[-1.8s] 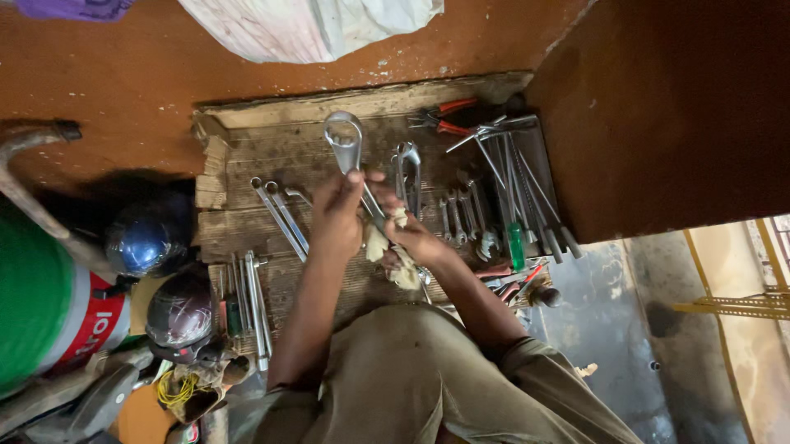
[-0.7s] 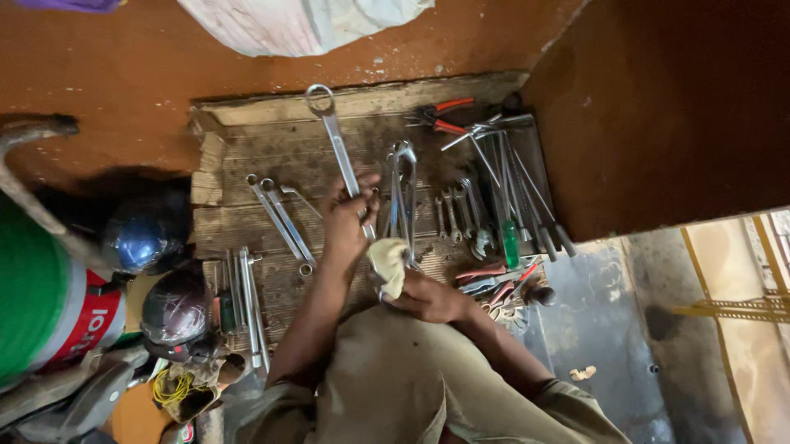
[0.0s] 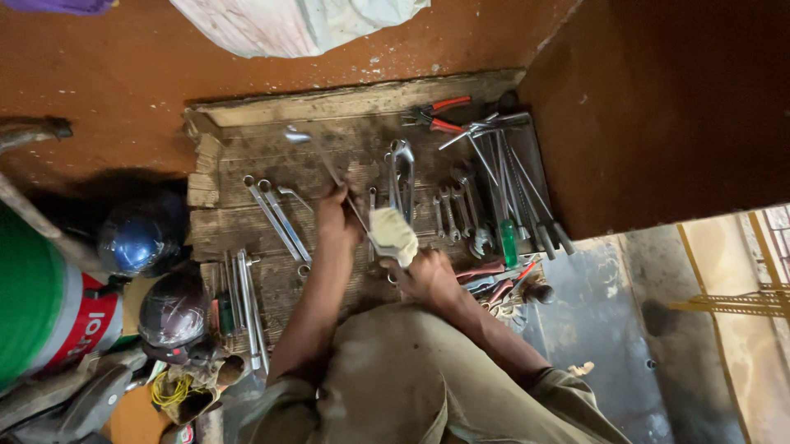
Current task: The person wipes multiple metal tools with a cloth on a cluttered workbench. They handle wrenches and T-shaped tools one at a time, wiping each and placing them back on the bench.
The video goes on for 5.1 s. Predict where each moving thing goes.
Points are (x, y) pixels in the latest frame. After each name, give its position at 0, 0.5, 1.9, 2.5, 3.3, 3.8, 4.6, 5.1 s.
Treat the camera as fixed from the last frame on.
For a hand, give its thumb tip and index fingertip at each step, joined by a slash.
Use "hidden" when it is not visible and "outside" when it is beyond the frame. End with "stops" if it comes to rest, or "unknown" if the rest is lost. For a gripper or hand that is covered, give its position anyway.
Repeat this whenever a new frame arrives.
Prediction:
cream wiping cloth: (393, 234) (395, 268) (401, 191) (419, 192) (439, 179) (400, 211) (397, 246) (411, 230)
long ring wrench with blue label: (347, 200) (363, 206) (370, 199) stops
short ring wrench: (305, 206) (305, 206) (368, 151) (414, 154) (403, 215) (389, 185) (347, 203) (358, 191)
left hand: (342, 185)/(342, 167) (372, 212)/(366, 187) (390, 230)/(386, 193) (390, 235)/(399, 218) (396, 260)/(404, 228) (356, 192)/(351, 169) (315, 167)/(311, 152) (367, 205)/(362, 186)
right hand: (389, 268)/(392, 259) (387, 295)/(403, 269) (425, 191)/(396, 182) (405, 200)/(394, 195) (462, 159)/(429, 163) (392, 213)/(387, 202) (390, 275)/(382, 258) (399, 238)/(399, 219)

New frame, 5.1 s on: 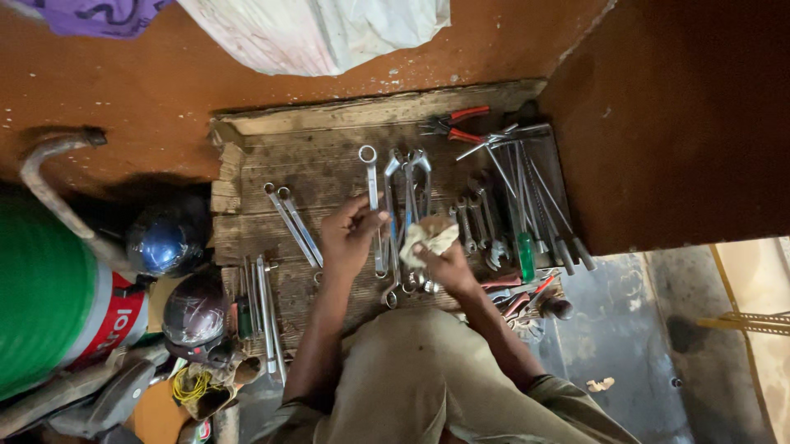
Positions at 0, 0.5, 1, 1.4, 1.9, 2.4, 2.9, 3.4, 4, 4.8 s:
cream wiping cloth: (427, 241) (448, 181) (433, 196) (401, 235) (411, 241) (439, 239) (443, 236) (418, 233) (456, 169) (422, 185)
short ring wrench: (374, 210) (424, 235) (446, 177) (381, 194) (378, 214) (388, 214) stops
medium silver ring wrench: (309, 238) (309, 238) (309, 238) (309, 238) (309, 238) (309, 238) (297, 218) (370, 214) (417, 223) (434, 211)
left hand: (383, 216)/(379, 197) (408, 245)/(422, 223) (383, 217)/(369, 192) (383, 205)/(389, 210) (378, 205)/(381, 208) (354, 226)/(350, 231) (315, 231)/(298, 232) (372, 232)/(373, 220) (409, 253)/(415, 221) (410, 258)/(418, 225)
right hand: (415, 248)/(414, 229) (418, 189)/(415, 182) (419, 196)/(415, 194) (382, 252)/(380, 247) (417, 260)/(414, 244) (440, 250)/(432, 230) (452, 240)/(432, 216) (421, 227)/(410, 217) (427, 175)/(435, 156) (436, 168)/(419, 159)

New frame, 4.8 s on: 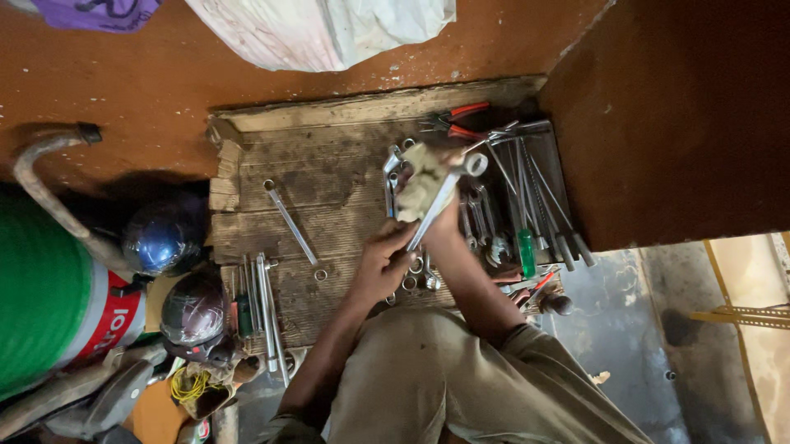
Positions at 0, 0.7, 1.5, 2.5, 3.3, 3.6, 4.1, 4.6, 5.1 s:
cream wiping cloth: (422, 181) (432, 170) (408, 222) (402, 247) (423, 247) (428, 247) (427, 239) (404, 233) (416, 208)
medium silver ring wrench: (436, 207) (413, 207) (414, 231) (366, 187) (381, 203) (400, 202) stops
slim silver ring wrench: (295, 229) (295, 229) (295, 229) (295, 229) (295, 229) (295, 229) (293, 226) (328, 203) (418, 174)
left hand: (411, 255)/(419, 222) (400, 242)/(410, 211) (423, 181)/(419, 153) (384, 214)/(381, 198) (395, 222)/(383, 222) (413, 226)/(398, 226) (328, 251)/(291, 239) (348, 253)/(348, 238) (395, 254)/(406, 232)
right hand: (436, 165)/(419, 156) (434, 175)/(422, 157) (443, 186)/(403, 186) (396, 255)/(392, 251) (410, 262)/(410, 254) (416, 257)/(416, 252) (442, 259)/(425, 225) (401, 256)/(394, 246) (410, 216)/(402, 204)

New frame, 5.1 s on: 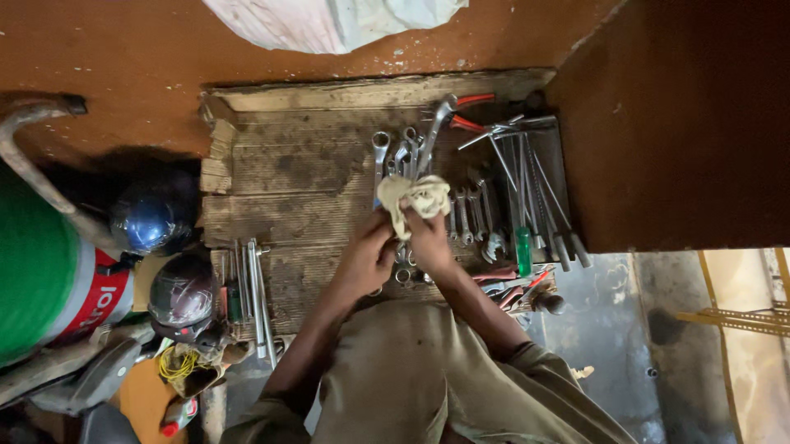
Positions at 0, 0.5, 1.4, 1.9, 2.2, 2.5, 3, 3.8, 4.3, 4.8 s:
cream wiping cloth: (413, 200) (461, 148) (427, 181) (398, 222) (397, 238) (386, 248) (408, 233) (419, 219) stops
long ring wrench with blue label: (378, 203) (378, 203) (378, 203) (378, 203) (378, 203) (378, 203) (378, 203) (371, 209) (383, 237) (356, 212)
slim silver ring wrench: (418, 166) (432, 214) (413, 199) (384, 189) (363, 196) (341, 200) (341, 231) (340, 250) stops
left hand: (390, 247)/(402, 225) (400, 277)/(414, 251) (396, 239)/(394, 248) (361, 191)/(358, 164) (357, 161)/(349, 151) (325, 155)/(313, 148) (347, 235)/(343, 227) (367, 251)/(362, 238) (314, 300)/(311, 249) (265, 242)/(232, 210)
right hand: (408, 207)/(400, 195) (461, 140)/(455, 136) (442, 154)/(420, 151) (388, 212)/(384, 205) (380, 249)/(379, 232) (379, 271)/(373, 241) (391, 248)/(398, 231) (432, 246)/(443, 226) (464, 171)/(463, 140) (483, 212)/(493, 178)

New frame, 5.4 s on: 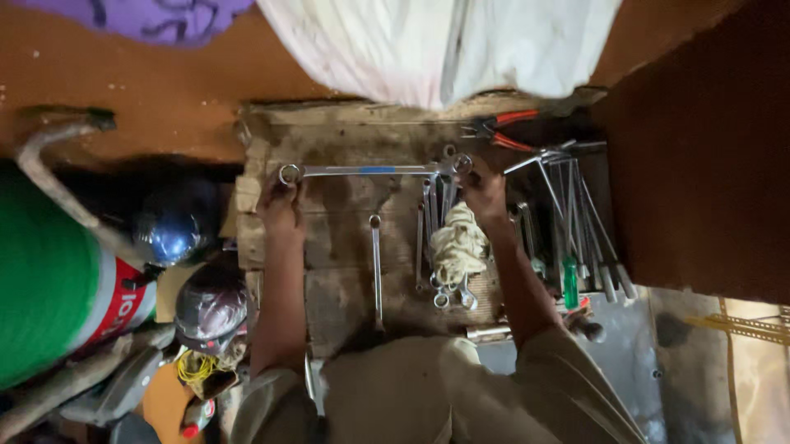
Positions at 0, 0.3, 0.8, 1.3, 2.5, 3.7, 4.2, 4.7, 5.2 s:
long ring wrench with blue label: (375, 170) (341, 137) (289, 135) (355, 128) stops
long offset ring wrench: hidden hidden hidden hidden (446, 209) (352, 240) (382, 256) (362, 245) (362, 245)
large offset ring wrench: (564, 322) (564, 322) (564, 322) (564, 322) (564, 322) (564, 322) (457, 237) (444, 229) (366, 293)
left hand: (292, 177)/(282, 159) (280, 143)/(275, 129) (297, 149)/(299, 142) (373, 243)/(365, 227) (428, 248)/(422, 232) (297, 224)/(286, 215) (336, 248)/(324, 238) (353, 254)/(339, 236) (321, 208)/(329, 201)
right hand: (458, 172)/(457, 157) (447, 135)/(447, 122) (433, 132)/(435, 118) (431, 187)/(433, 177) (432, 223)/(450, 220) (430, 239)/(424, 224) (462, 193)/(475, 191) (438, 193)/(443, 185) (378, 269)/(372, 256)

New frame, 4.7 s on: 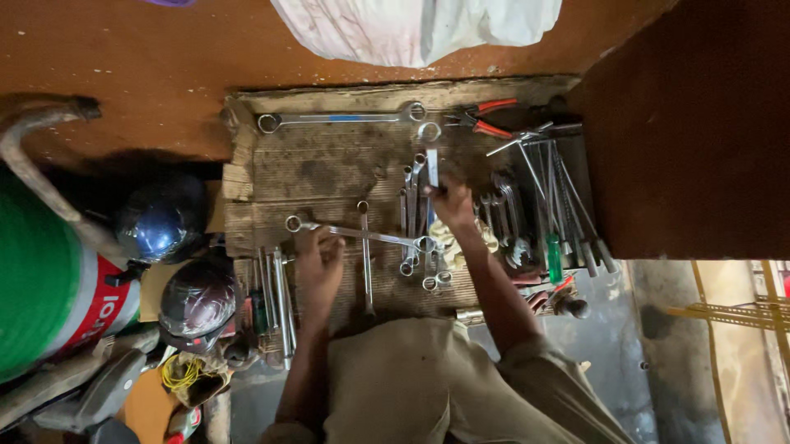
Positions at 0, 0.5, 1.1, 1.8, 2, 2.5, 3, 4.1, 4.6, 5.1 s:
long offset ring wrench: (359, 233) (359, 233) (359, 233) (359, 233) (359, 233) (356, 229) (362, 228) (345, 134) (313, 121) (328, 121)
large offset ring wrench: (431, 197) (354, 230) (337, 169) (300, 117) (298, 120) (341, 121) (341, 121) (341, 121) hidden hidden
left hand: (342, 241)/(327, 224) (310, 185)/(317, 179) (219, 164)/(241, 156) (259, 136)/(254, 121) (268, 142)/(257, 128) (285, 232)/(283, 214) (305, 224)/(299, 199) (261, 131)/(253, 122) (260, 123)/(256, 116) (273, 134)/(281, 133)
right hand: (425, 182)/(429, 175) (367, 254)/(361, 241) (413, 189)/(413, 176) (415, 113)/(417, 94) (412, 115)/(413, 100) (414, 226)/(413, 221) (419, 242)/(417, 233) (420, 151)/(422, 127) (403, 120)/(410, 106) (416, 137)/(421, 129)

